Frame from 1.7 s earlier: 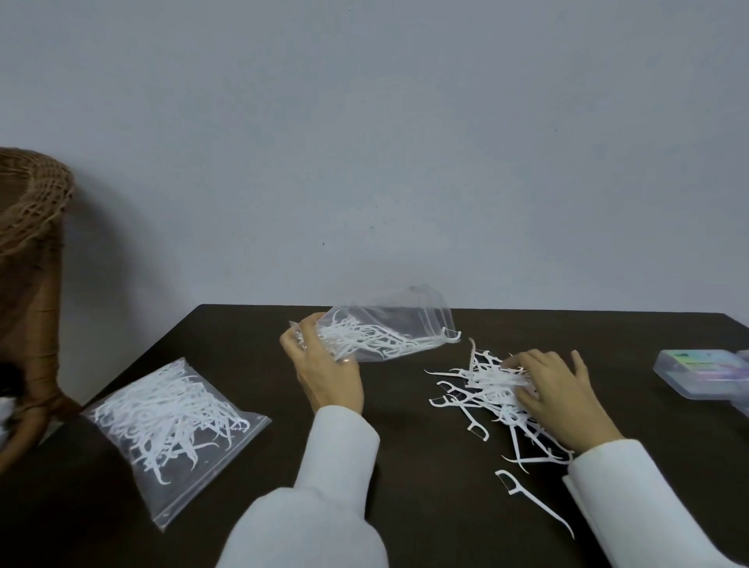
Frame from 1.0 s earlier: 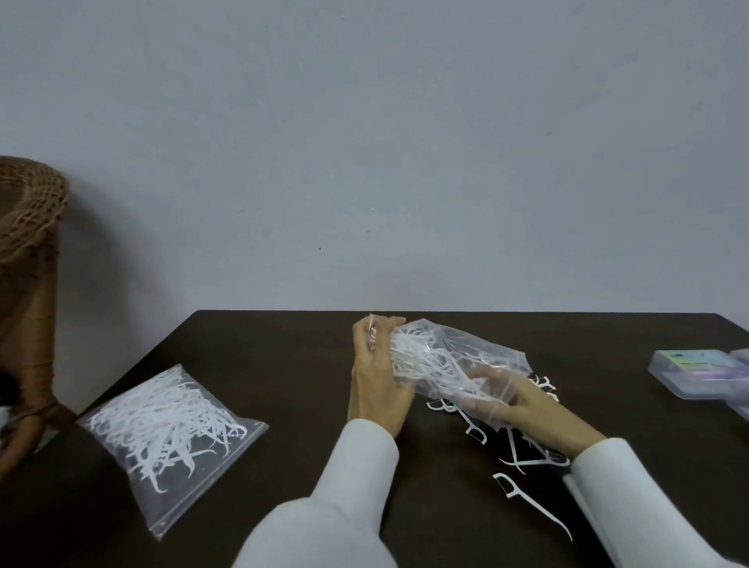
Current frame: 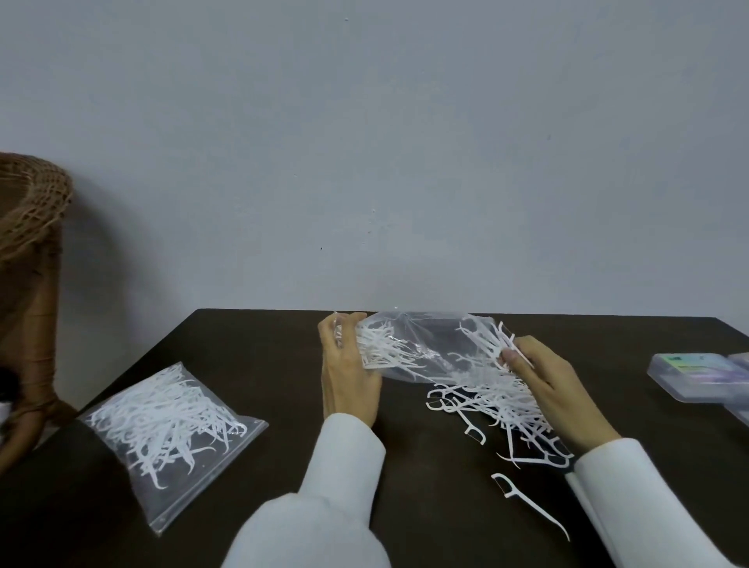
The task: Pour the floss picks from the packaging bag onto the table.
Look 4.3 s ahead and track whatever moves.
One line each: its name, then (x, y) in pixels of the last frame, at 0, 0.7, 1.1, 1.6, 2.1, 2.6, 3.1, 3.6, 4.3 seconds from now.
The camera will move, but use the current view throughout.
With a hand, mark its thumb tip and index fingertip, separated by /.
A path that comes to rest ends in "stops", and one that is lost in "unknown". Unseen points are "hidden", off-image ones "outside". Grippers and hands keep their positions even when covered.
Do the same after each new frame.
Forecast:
clear zip bag: (419, 344) (412, 334) (449, 350) (449, 352) (454, 350) (461, 350) (466, 355) (470, 359) (440, 349)
bunch of white floss picks: hidden hidden hidden hidden hidden hidden hidden (470, 376) (473, 361)
left hand: (376, 353)/(364, 313) (372, 353)/(353, 318) (391, 375)/(390, 318) (383, 369)/(370, 296) (386, 368)/(364, 295) (412, 376)/(431, 308) (408, 378)/(402, 305) (419, 382)/(413, 305) (399, 367)/(375, 306)
right hand: (503, 349)/(496, 365) (499, 348)/(494, 349) (507, 351)/(518, 342) (476, 374)/(480, 345) (471, 380)/(484, 323) (475, 375)/(483, 345) (469, 367)/(459, 356) (462, 389)/(460, 367) (489, 372)/(484, 358)

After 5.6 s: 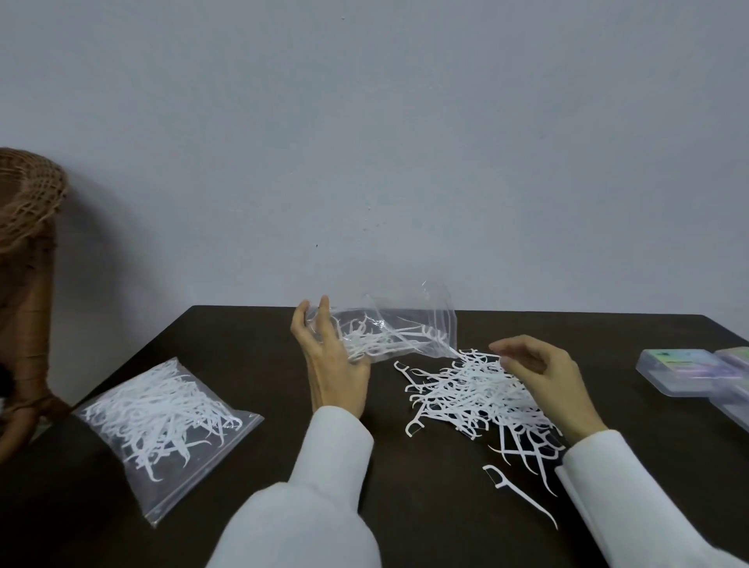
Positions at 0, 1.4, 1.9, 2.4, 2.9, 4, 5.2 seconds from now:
clear zip bag: (389, 326) (458, 358) (452, 354) (424, 335) (390, 323) (400, 327) (427, 334)
bunch of white floss picks: hidden (460, 379) (460, 375) (486, 339) hidden hidden hidden
left hand: (361, 354)/(327, 296) (388, 381)/(405, 299) (395, 372)/(401, 296) (372, 361)/(360, 295) (347, 359)/(319, 296) (355, 357)/(330, 294) (371, 349)/(353, 315)
right hand: (497, 358)/(487, 348) (458, 397)/(451, 357) (461, 381)/(465, 377) (486, 349)/(478, 352) (494, 370)/(489, 358) (504, 352)/(500, 343) (479, 370)/(469, 343)

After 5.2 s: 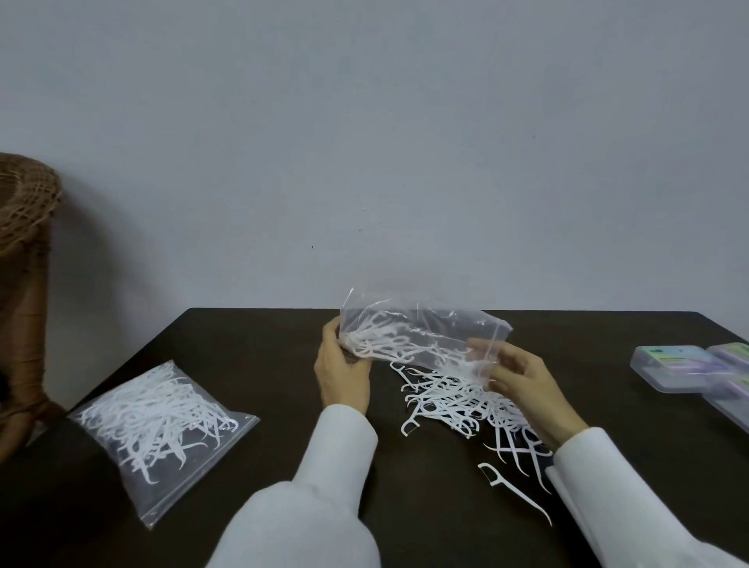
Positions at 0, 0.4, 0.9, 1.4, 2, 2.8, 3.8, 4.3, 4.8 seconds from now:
clear zip bag: (421, 334) (428, 328) (433, 324) (430, 331) (415, 338) (387, 328) (433, 323) (406, 319) (366, 315)
bunch of white floss picks: hidden hidden hidden hidden hidden hidden (452, 364) (456, 362) (466, 356)
left hand: (367, 349)/(348, 316) (371, 340)/(346, 311) (362, 324)/(347, 299) (417, 347)/(394, 315) (416, 360)/(405, 349) (391, 347)/(385, 341) (411, 340)/(408, 310) (401, 350)/(389, 327) (366, 339)/(357, 325)
right hand: (473, 369)/(464, 343) (467, 373)/(454, 353) (465, 379)/(451, 352) (463, 371)/(457, 356) (467, 378)/(466, 367) (467, 365)/(464, 354) (452, 384)/(451, 369) (462, 368)/(462, 359) (480, 358)/(479, 351)

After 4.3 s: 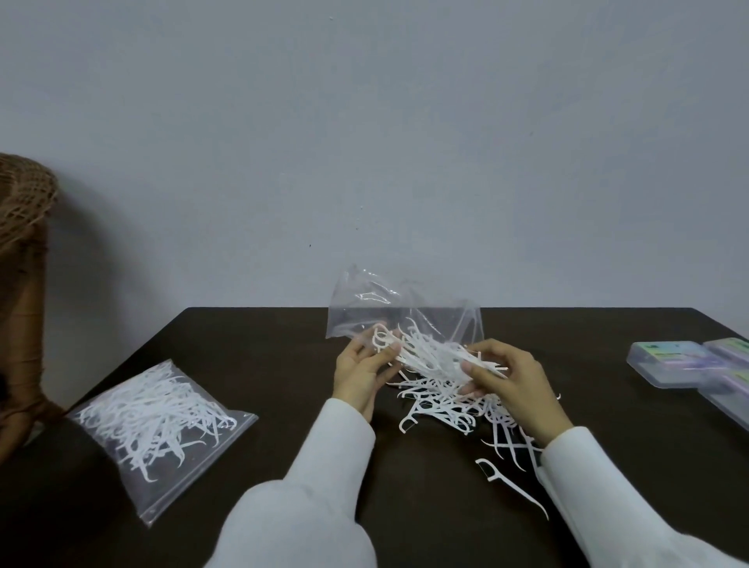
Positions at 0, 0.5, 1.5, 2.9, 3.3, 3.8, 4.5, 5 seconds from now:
clear zip bag: (404, 316) (364, 313) (402, 317) (419, 320) (390, 317) (347, 313) (423, 312) (434, 319)
bunch of white floss picks: hidden (383, 342) (423, 352) (444, 353) (462, 338) hidden hidden hidden
left hand: (399, 347)/(387, 324) (364, 336)/(355, 323) (397, 344)/(388, 323) (403, 337)/(403, 319) (377, 332)/(374, 315) (340, 328)/(331, 314) (371, 314)/(394, 321) (371, 334)/(368, 334)
right hand: (460, 365)/(459, 355) (478, 354)/(477, 348) (464, 354)/(450, 344) (454, 369)/(448, 379) (471, 352)/(463, 356) (473, 370)/(480, 369) (480, 345)/(476, 347) (493, 340)/(494, 338)

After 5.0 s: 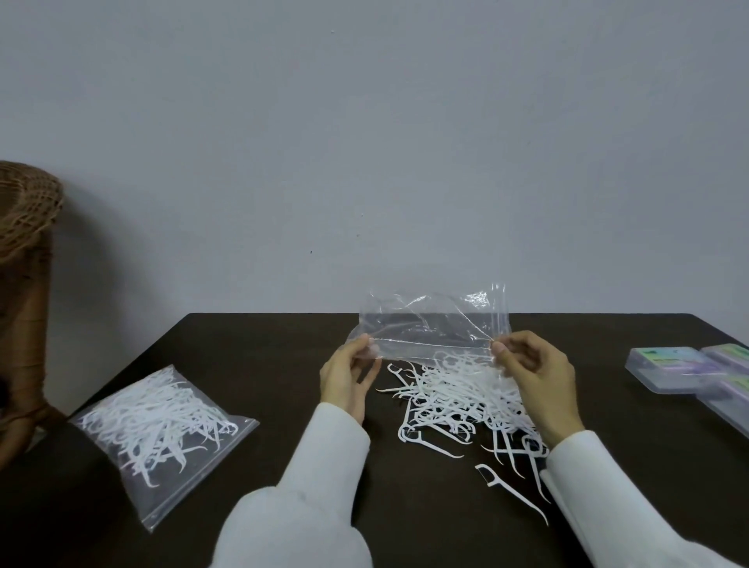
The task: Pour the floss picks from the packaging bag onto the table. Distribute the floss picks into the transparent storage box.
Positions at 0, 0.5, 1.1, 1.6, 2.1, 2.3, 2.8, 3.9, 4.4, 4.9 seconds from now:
clear zip bag: (433, 326) (455, 330) (446, 348) (431, 378) (362, 387) (319, 392) (290, 370) (270, 361) stops
left hand: (372, 340)/(368, 340) (389, 349)/(381, 326) (388, 379)/(384, 347) (381, 416)/(375, 348) (308, 386)/(329, 362) (262, 408)/(273, 361) (209, 393)/(214, 322) (277, 370)/(282, 345) (426, 372)/(427, 352) (590, 426)/(573, 380)
right hand: (492, 346)/(493, 344) (527, 334)/(520, 337) (505, 352)/(493, 331) (498, 365)/(482, 325) (423, 360)/(410, 320) (385, 367)/(379, 322) (340, 366)/(352, 326) (334, 359)/(326, 348) (445, 357)/(434, 342) (597, 379)/(592, 347)

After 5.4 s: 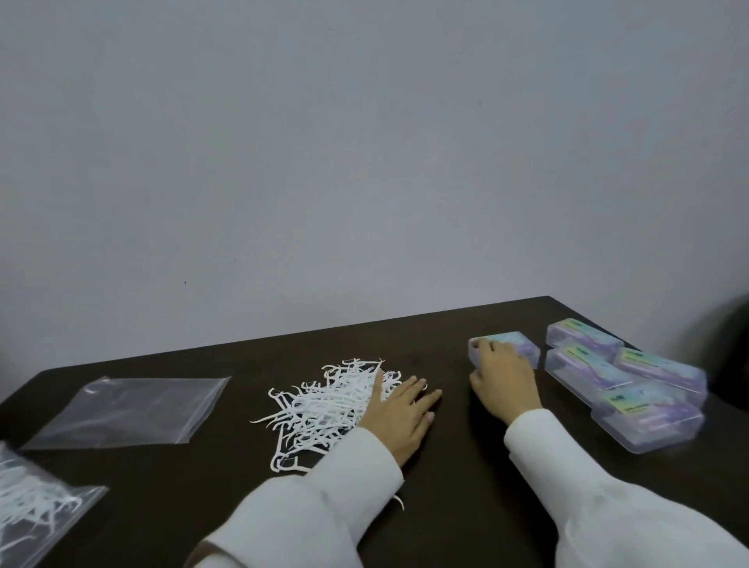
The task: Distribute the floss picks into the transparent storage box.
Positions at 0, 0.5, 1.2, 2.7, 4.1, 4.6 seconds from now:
transparent storage box with hinged lid: (504, 350) (438, 378) (450, 371) stops
left hand: (443, 403)/(441, 382) (403, 377)/(405, 353) (433, 379)/(434, 361) (345, 383)/(354, 358) (291, 393)/(294, 382) (284, 378)/(287, 369)
right hand: (469, 362)/(477, 337) (426, 387)/(433, 345) (446, 381)/(461, 343) (419, 402)/(422, 372) (353, 370)/(354, 359) (348, 386)/(353, 375)

